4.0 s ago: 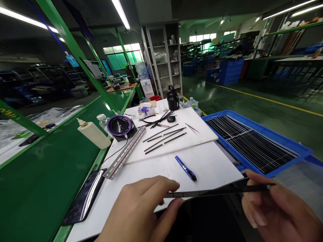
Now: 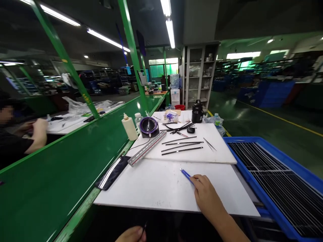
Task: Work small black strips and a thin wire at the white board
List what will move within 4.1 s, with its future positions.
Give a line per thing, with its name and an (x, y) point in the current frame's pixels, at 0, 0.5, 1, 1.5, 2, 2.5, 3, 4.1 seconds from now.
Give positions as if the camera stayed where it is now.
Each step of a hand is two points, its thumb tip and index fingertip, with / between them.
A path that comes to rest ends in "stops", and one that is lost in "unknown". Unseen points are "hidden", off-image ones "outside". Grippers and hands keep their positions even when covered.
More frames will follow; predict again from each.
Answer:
long thin black strip: (143, 233) (127, 185) (126, 189) (129, 188) (133, 185) (133, 185) (129, 187) (128, 189)
blue utility knife: (189, 177) (225, 176) (227, 179) stops
left hand: (147, 220)/(146, 234) (143, 173)/(146, 174) (142, 177)/(145, 176) stops
right hand: (199, 185)/(189, 177) (228, 182)/(222, 173) (191, 173)/(199, 163) (197, 170)/(203, 162) (197, 176)/(199, 164) (187, 179)/(194, 163) (179, 180)/(188, 164) (175, 176)/(182, 162)

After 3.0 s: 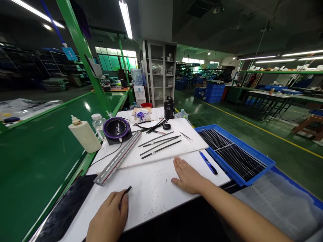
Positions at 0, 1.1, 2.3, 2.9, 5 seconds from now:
long thin black strip: (105, 216) (103, 221) (102, 224) (100, 226) (96, 232)
right hand: (169, 180)/(173, 161) (163, 177)/(167, 161) (162, 176)/(161, 163) (143, 188)/(142, 168) unknown

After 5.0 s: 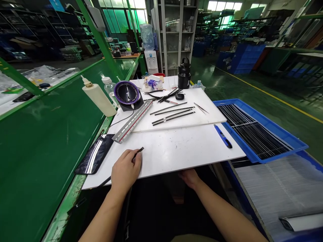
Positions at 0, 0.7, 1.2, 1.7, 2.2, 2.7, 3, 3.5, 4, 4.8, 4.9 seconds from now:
long thin black strip: (115, 174) (115, 174) (114, 175) (114, 175) (118, 171) (115, 175) (114, 175) (112, 179) (112, 179) (111, 179) (110, 180)
left hand: (139, 153)/(140, 151) (139, 153)/(140, 151) (139, 154)/(140, 151) (140, 154)/(141, 152) (139, 153)/(139, 151) (139, 153)/(139, 150) (139, 153)/(140, 151) (138, 156)/(140, 153) (138, 157)/(140, 154) (137, 160)/(139, 155) (137, 159)/(139, 155)

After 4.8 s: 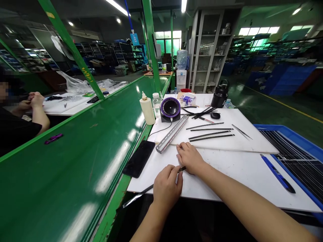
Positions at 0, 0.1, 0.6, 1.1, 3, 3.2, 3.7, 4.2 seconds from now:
long thin black strip: (155, 185) (155, 185) (155, 185) (154, 186) (176, 210) (173, 214) (172, 216) hidden
left hand: (179, 172)/(181, 167) (179, 172)/(181, 167) (179, 172)/(181, 167) (179, 172)/(181, 167) (181, 200)/(182, 213) (180, 199)/(181, 211) (179, 199)/(181, 211) (175, 201)/(175, 204)
right hand: (176, 155)/(176, 148) (177, 154)/(176, 149) (178, 157)/(177, 149) (184, 168)/(179, 159) (217, 200)/(212, 196) (218, 207)/(210, 204) (221, 213)/(213, 212) (139, 204)/(148, 172)

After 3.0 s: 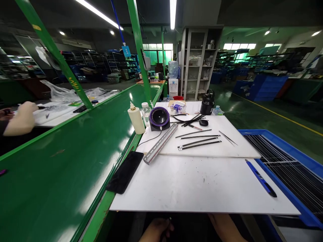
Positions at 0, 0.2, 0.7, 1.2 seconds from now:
long thin black strip: (166, 229) (163, 234) (162, 236) hidden
left hand: (171, 216)/(173, 231) (170, 215)/(172, 229) (169, 215)/(172, 228) (165, 217)/(166, 222)
right hand: (209, 212)/(204, 207) (210, 220)/(203, 217) (213, 226)/(205, 227) (121, 226)/(134, 188)

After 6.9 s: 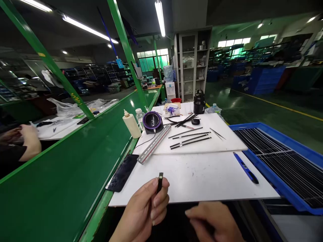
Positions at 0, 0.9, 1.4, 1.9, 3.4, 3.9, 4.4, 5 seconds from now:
long thin black strip: (156, 194) (172, 207) (166, 205) (147, 194) (162, 214) (165, 210) stops
blue utility knife: (246, 168) (246, 168) (246, 168) (243, 165) (182, 204) stops
left hand: (160, 179)/(168, 185) (176, 197)/(183, 212) (170, 192)/(171, 210) (153, 179)/(155, 190) (169, 202)/(168, 212) (170, 201)/(169, 212) stops
right hand: (189, 224)/(183, 219) (177, 195)/(173, 199) (211, 178)/(206, 176) (243, 166)/(242, 163) (194, 215)/(178, 199) (194, 216)/(176, 201) stops

